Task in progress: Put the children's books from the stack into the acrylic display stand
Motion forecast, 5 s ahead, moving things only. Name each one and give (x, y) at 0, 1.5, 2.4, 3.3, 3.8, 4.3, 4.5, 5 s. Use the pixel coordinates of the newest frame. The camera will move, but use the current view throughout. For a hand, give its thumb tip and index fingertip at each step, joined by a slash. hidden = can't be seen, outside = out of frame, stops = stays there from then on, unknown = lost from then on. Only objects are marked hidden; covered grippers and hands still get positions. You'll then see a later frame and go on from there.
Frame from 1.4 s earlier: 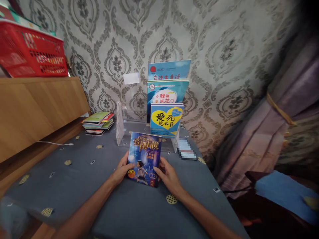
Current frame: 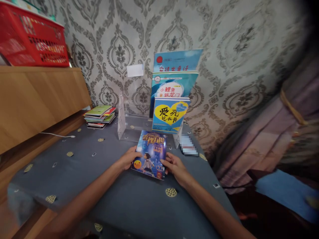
dark blue book with gold title: (150, 155) (171, 113) (167, 121) (167, 130) stops
left hand: (143, 157)/(144, 151) (159, 119)/(159, 111) (158, 128)/(157, 120) (156, 132)/(153, 129) (155, 131)/(153, 128) unknown
right hand: (158, 159)/(158, 156) (180, 119)/(180, 112) (176, 129)/(176, 123) (179, 135)/(182, 129) (180, 137)/(180, 127) (179, 135)/(181, 125) (180, 130)/(182, 120) (180, 130)/(180, 120)

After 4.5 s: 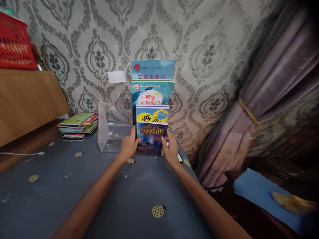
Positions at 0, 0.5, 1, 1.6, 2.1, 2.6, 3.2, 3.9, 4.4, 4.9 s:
left hand: (139, 138)/(136, 125) (138, 138)/(136, 127) (137, 138)/(135, 126) (138, 138)/(135, 126) (138, 139)/(133, 127) (137, 144)/(132, 130) (112, 145)/(115, 138) (81, 122)/(77, 120) (79, 123)/(77, 124) (74, 128)/(76, 127)
right hand: (162, 137)/(164, 128) (163, 137)/(163, 127) (162, 137)/(162, 128) (163, 139)/(164, 129) (163, 140)/(164, 130) (163, 143)/(163, 134) (160, 157)/(162, 146) (157, 160)/(160, 152) stops

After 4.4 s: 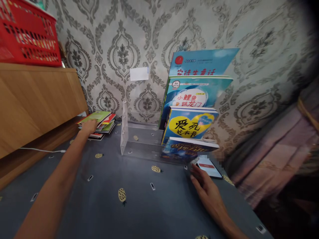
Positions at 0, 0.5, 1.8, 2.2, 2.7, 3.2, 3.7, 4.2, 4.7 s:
green book with girl on cover: (96, 118) (96, 119) (90, 137) (93, 154) (110, 186) (157, 220) (174, 222) (173, 221) (169, 217)
left hand: (98, 123)/(96, 124) (95, 128)/(96, 127) (86, 143)/(82, 141) (85, 168)/(86, 158) (89, 192)/(100, 184) (128, 209)/(144, 207) (157, 206)/(158, 215) (157, 208)/(160, 204) (152, 189)/(156, 186)
right hand: (190, 174)/(190, 164) (191, 174)/(189, 164) (189, 174)/(186, 165) (189, 176)/(184, 169) (184, 181)/(176, 177) (181, 186)/(171, 181) (164, 201)/(152, 188) (166, 192)/(165, 174) (168, 189)/(168, 174)

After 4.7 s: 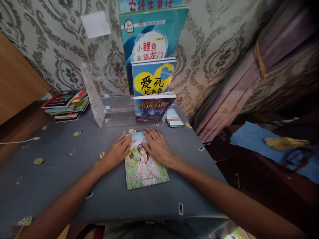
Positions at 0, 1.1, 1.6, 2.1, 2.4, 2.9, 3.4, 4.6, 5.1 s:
left hand: (129, 145)/(133, 143) (142, 141)/(153, 139) (149, 162)/(164, 164) (147, 174)/(168, 182) (135, 176)/(157, 183) (116, 178)/(133, 182) (118, 186)/(128, 184) (127, 144)/(130, 136) (131, 140)/(129, 135)
right hand: (143, 142)/(143, 132) (156, 130)/(149, 124) (155, 132)/(149, 125) (154, 133)/(148, 126) (154, 133)/(148, 127) (154, 134)/(147, 127) (112, 196)/(107, 172) (144, 149)/(146, 137) (143, 150)/(144, 138)

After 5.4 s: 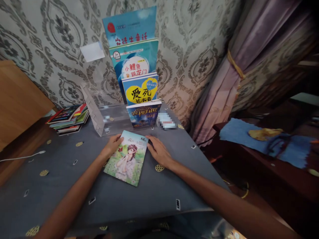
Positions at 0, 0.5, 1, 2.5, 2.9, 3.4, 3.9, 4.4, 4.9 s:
green book with girl on cover: (127, 157) (127, 156) (128, 155) (127, 155) (126, 154) (126, 154) (125, 155) (127, 156) (135, 150)
left hand: (125, 139)/(126, 137) (145, 150)/(141, 146) (144, 146)/(141, 148) (125, 183)/(130, 165) (131, 179)/(133, 170) (129, 175)/(132, 172) (118, 152)/(118, 144) (121, 146)/(121, 145) (125, 140)/(126, 139)
right hand: (148, 144)/(144, 137) (153, 139)/(147, 133) (155, 136)/(149, 131) (142, 145)/(138, 138) (143, 146)/(137, 139) (137, 159)/(131, 152) (132, 175)/(129, 153) (134, 157)/(134, 143) (145, 136)/(146, 140)

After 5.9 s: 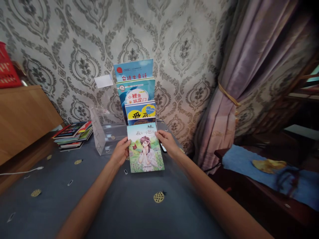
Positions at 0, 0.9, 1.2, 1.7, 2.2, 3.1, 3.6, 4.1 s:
green book with girl on cover: (145, 147) (141, 123) (142, 126) (143, 133) stops
left hand: (134, 140)/(134, 137) (127, 123)/(128, 117) (127, 125)/(130, 123) (129, 130)/(130, 131) (130, 131)/(130, 132) stops
right hand: (153, 132)/(156, 138) (155, 115)/(151, 117) (154, 117)/(152, 120) (155, 126)/(155, 129) (156, 128)/(156, 131) (156, 126)/(155, 129) stops

